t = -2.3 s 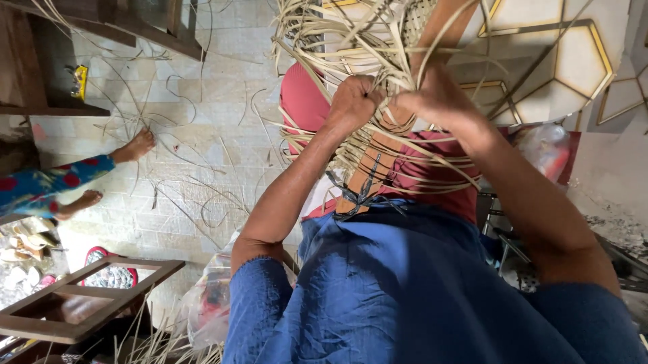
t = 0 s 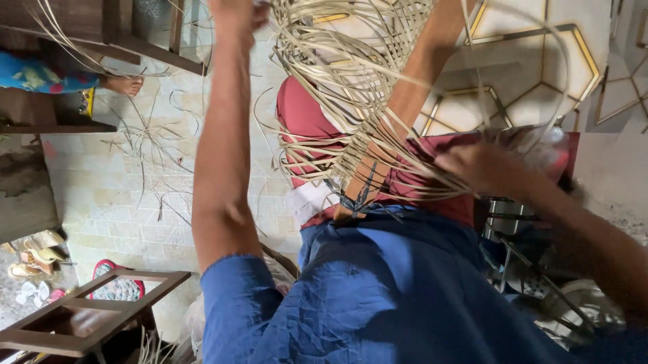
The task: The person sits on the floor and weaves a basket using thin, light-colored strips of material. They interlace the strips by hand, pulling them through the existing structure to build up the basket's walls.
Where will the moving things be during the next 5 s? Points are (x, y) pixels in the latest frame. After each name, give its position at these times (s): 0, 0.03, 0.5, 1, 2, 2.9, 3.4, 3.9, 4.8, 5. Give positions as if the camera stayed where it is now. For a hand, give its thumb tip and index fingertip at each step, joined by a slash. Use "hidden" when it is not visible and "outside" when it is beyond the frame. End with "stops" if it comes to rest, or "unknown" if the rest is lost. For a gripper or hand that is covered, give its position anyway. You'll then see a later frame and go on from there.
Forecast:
partly woven basket of pale strips: (362, 86) (361, 87) (359, 91) (364, 92) (362, 90) (362, 95) (359, 97) (365, 96) stops
right hand: (433, 165)/(445, 166) (435, 159)/(446, 159) (417, 119)/(420, 117) (527, 125)/(518, 125) (403, 97)/(383, 95) (411, 93)/(412, 100) (392, 120)/(390, 100) (390, 85)/(372, 80) (411, 106)/(410, 103) (441, 95)/(437, 83)

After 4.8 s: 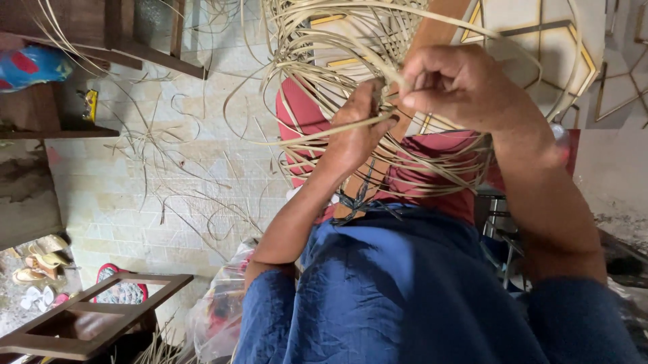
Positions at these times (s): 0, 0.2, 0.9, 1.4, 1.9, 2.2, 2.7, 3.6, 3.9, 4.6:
left hand: (392, 117)/(381, 88) (385, 95)/(377, 112) (354, 101)/(354, 98) (360, 117)/(355, 125) (348, 120)/(355, 122) (347, 115)/(358, 125) (349, 117)/(357, 123) (345, 117)/(358, 123) (362, 113)/(359, 120) (364, 111)/(362, 118)
right hand: (407, 98)/(407, 95) (437, 86)/(433, 75) (348, 82)/(335, 79) (392, 82)/(382, 76) (349, 83)/(353, 64) (345, 93)/(347, 88) (355, 51)/(351, 39) (371, 92)/(372, 101) (368, 124)/(366, 128) (376, 125)/(379, 125)

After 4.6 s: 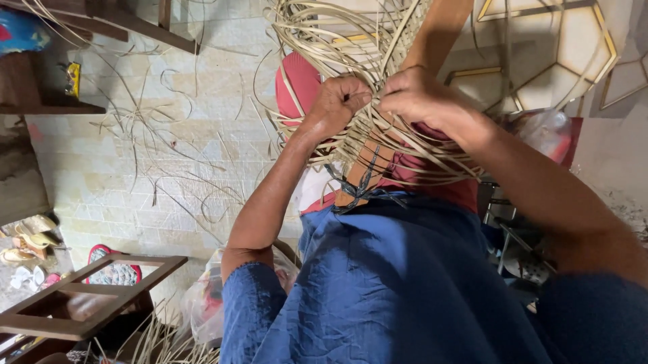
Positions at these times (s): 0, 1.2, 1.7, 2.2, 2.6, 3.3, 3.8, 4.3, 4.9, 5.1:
left hand: (371, 96)/(368, 103) (374, 98)/(364, 107) (375, 98)/(362, 109) (377, 96)/(364, 104) (374, 99)/(363, 105) (376, 93)/(353, 103) (381, 91)/(365, 103) (384, 95)/(364, 102) (383, 96)/(361, 99) (383, 93)/(359, 99)
right hand: (383, 111)/(387, 111) (374, 96)/(385, 97) (390, 121)/(398, 114) (387, 101)/(389, 101) (391, 64)/(399, 75) (390, 66)/(409, 68) (391, 117)/(406, 111) (397, 89)/(393, 93) (389, 62)/(404, 77) (389, 78)/(409, 73)

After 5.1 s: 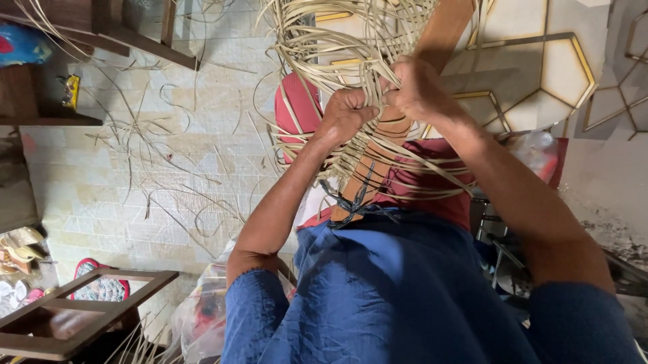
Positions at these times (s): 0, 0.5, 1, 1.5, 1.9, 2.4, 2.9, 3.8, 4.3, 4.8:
left hand: (378, 110)/(356, 116) (379, 105)/(364, 117) (385, 104)/(366, 115) (385, 108)/(368, 113) (380, 109)/(367, 112) (390, 98)/(385, 104) (386, 102)/(380, 104) (391, 102)/(385, 102) (318, 10)/(323, 4) (347, 75)/(341, 93)
right hand: (384, 96)/(403, 92) (387, 113)/(402, 116) (416, 103)/(417, 104) (399, 113)/(404, 118) (395, 88)/(405, 98) (395, 89)/(398, 95) (397, 121)/(408, 117) (413, 146)/(429, 117) (415, 160)/(428, 171) (410, 103)/(403, 105)

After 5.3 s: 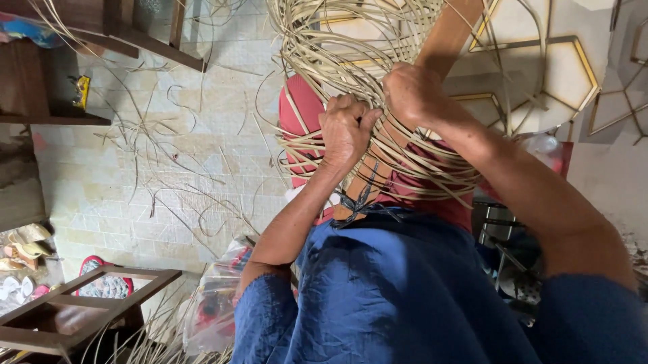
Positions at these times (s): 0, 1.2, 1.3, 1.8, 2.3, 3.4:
left hand: (383, 112)/(370, 116) (255, 79)/(210, 74) (341, 88)/(326, 83) (372, 114)/(369, 119) (366, 113)/(362, 118) (376, 109)/(372, 114)
right hand: (395, 93)/(396, 102) (390, 74)/(407, 90) (379, 75)/(388, 90) (360, 83)/(358, 84) (387, 45)/(408, 45) (382, 114)/(389, 117)

